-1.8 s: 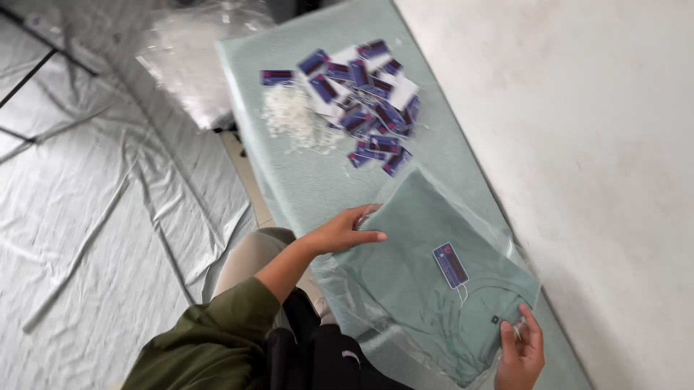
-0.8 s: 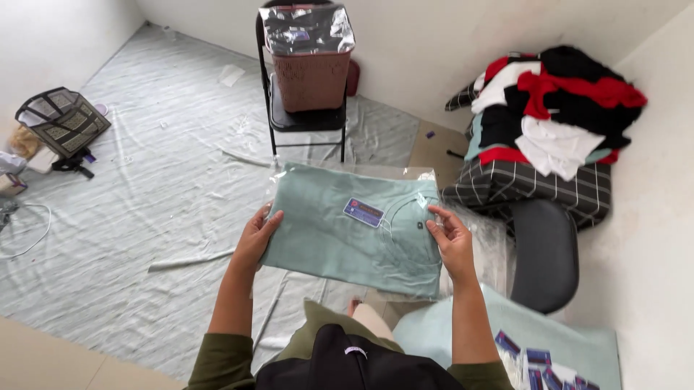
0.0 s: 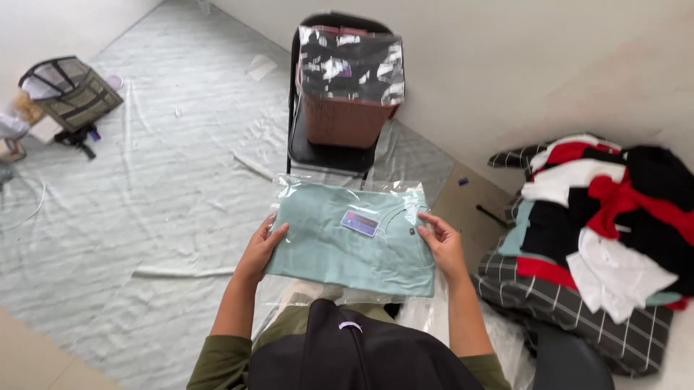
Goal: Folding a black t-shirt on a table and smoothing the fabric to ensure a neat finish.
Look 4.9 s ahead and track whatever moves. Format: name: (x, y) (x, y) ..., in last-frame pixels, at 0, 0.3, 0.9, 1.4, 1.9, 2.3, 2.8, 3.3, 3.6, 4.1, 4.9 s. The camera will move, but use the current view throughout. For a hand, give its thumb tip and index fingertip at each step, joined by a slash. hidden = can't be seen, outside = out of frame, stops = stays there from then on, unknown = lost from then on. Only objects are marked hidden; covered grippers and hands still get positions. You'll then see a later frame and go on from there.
teal t-shirt in clear plastic bag: (351, 238) (338, 137) (365, 25) (356, 16) (366, 42) (361, 38) (357, 19) (357, 9) (356, 17) (355, 21) (360, 11)
left hand: (288, 224)/(287, 212) (284, 140)/(280, 129) (350, 92)/(343, 104) (318, 51)/(319, 53) (320, 62)/(310, 60) (311, 77)/(299, 69) (323, 44)/(322, 26) (330, 72)/(323, 43) (326, 80)/(306, 46) (309, 78)/(299, 75) (297, 35)/(306, 47)
right hand: (418, 227)/(419, 212) (403, 153)/(406, 141) (400, 17)/outside (391, 37)/(390, 19) (403, 94)/(410, 94) (407, 68)/(416, 62) (385, 41)/(392, 24) (378, 77)/(384, 49) (389, 92)/(392, 66) (322, 87)/(327, 64) (345, 61)/(350, 57)

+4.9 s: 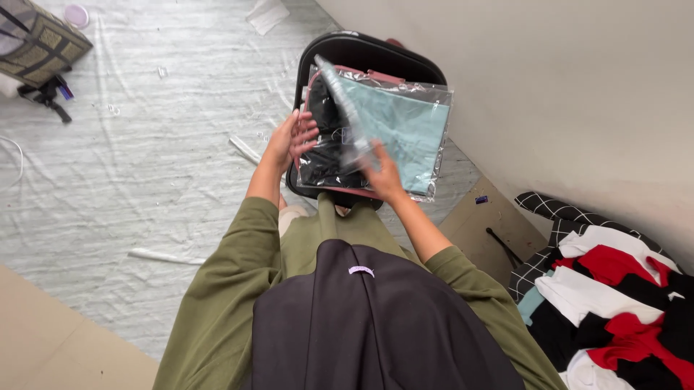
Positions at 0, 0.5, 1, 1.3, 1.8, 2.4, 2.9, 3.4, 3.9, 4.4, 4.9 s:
teal t-shirt in clear plastic bag: (388, 132) (376, 134) (378, 136) (384, 130) (384, 123) (390, 134) (370, 155) (410, 249) hidden hidden hidden
left hand: (298, 111)/(311, 116) (315, 140)/(311, 123) (309, 176)/(302, 156) (314, 175)/(287, 125) (355, 137)/(341, 86) (334, 188)/(354, 149) (321, 175)/(356, 161) (342, 354)/(356, 362) outside outside outside
right hand: (359, 161)/(369, 141) (399, 181)/(415, 155) (426, 186)/(433, 190) (433, 177)/(450, 175) (413, 125)/(433, 99) (413, 195)/(448, 172) (300, 308)/(315, 311) (224, 364)/(226, 363) outside outside outside

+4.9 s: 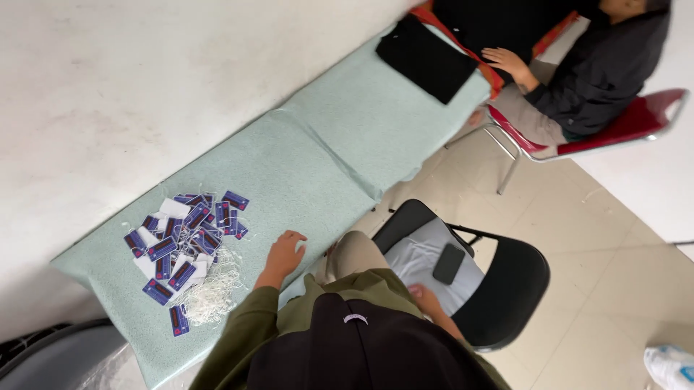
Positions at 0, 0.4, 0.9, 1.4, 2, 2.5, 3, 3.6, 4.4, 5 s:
black t-shirt: (426, 58) (426, 58) (426, 58) (426, 58) (428, 56) (344, 127) (338, 143) (344, 157) (329, 201) (337, 166)
left hand: (305, 244)/(306, 239) (288, 210)/(271, 198) (286, 202)/(267, 191) (288, 209)/(271, 196) (299, 208)/(278, 210) (294, 209)/(275, 210) (299, 206)/(281, 208) (356, 167)/(357, 153) unknown
right hand: (405, 288)/(405, 289) (348, 170)/(346, 154) (296, 113)/(288, 99) (328, 120)/(320, 105) (408, 63)/(408, 51) (362, 159)/(348, 155) (363, 164)/(351, 164) (376, 147)/(365, 141) (456, 86)/(456, 80) (353, 83)/(352, 62)

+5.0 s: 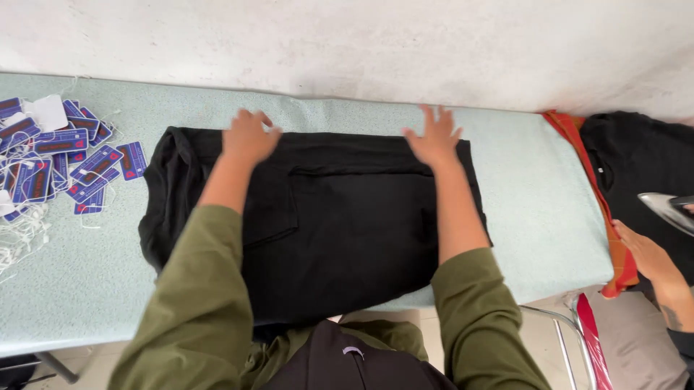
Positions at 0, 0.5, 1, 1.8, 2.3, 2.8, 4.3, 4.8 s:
black t-shirt: (325, 222) (317, 200) (320, 199) (322, 200) (323, 199) (324, 199) (331, 224) (345, 239)
left hand: (276, 129)/(263, 121) (289, 143)/(274, 122) (289, 144)/(274, 122) (290, 144)/(274, 122) (289, 143)/(274, 121) (289, 143)/(274, 121) (207, 141)/(175, 135) (188, 141)/(181, 143)
right hand: (407, 131)/(424, 106) (384, 137)/(401, 124) (385, 136)/(401, 123) (386, 136)/(408, 123) (385, 135)/(407, 125) (385, 135)/(407, 125) (473, 165)/(484, 161) (485, 172)/(493, 170)

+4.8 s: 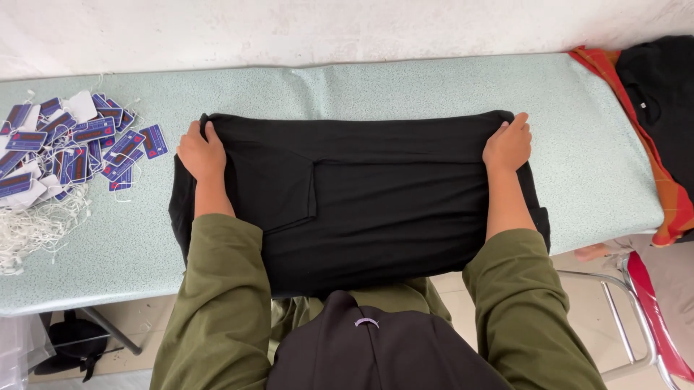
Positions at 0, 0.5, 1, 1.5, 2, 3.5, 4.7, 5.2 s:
black t-shirt: (358, 200) (363, 202) (360, 195) (352, 168) (347, 178) (343, 169) (350, 167) (341, 165)
left hand: (207, 125)/(202, 129) (207, 118)/(200, 117) (236, 181)/(246, 167) (237, 63)/(208, 44) (241, 128)/(222, 109) (277, 206)/(265, 173) (302, 213)/(282, 179) (221, 217)/(189, 196)
right hand: (507, 124)/(516, 121) (508, 129)/(521, 123) (507, 163)/(504, 162) (467, 78)/(479, 50) (432, 115)/(442, 96) (411, 191)/(415, 160) (409, 191)/(422, 160) (475, 180)/(489, 161)

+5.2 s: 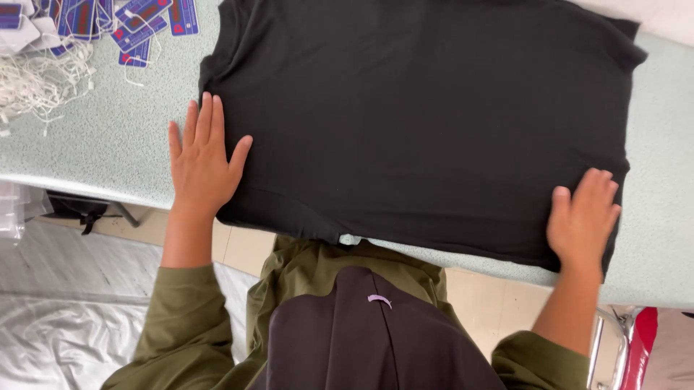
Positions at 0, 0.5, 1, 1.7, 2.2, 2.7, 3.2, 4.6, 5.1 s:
black t-shirt: (412, 119) (416, 116) (406, 115) (401, 108) (397, 92) (384, 88) (383, 128) (412, 136) (439, 76)
left hand: (252, 138)/(219, 99) (368, 109)/(371, 68) (314, 52)/(293, 0) outside outside outside (156, 149)/(174, 176) (177, 280)/(182, 271) (228, 55)/(226, 57)
right hand: (559, 190)/(587, 171) (393, 124)/(409, 83) (564, 78)/(579, 77) (629, 80)/(656, 78) (484, 5)/outside (525, 114)/(534, 79) (562, 263)/(568, 241) (581, 283)/(575, 283) (637, 159)/(638, 147)

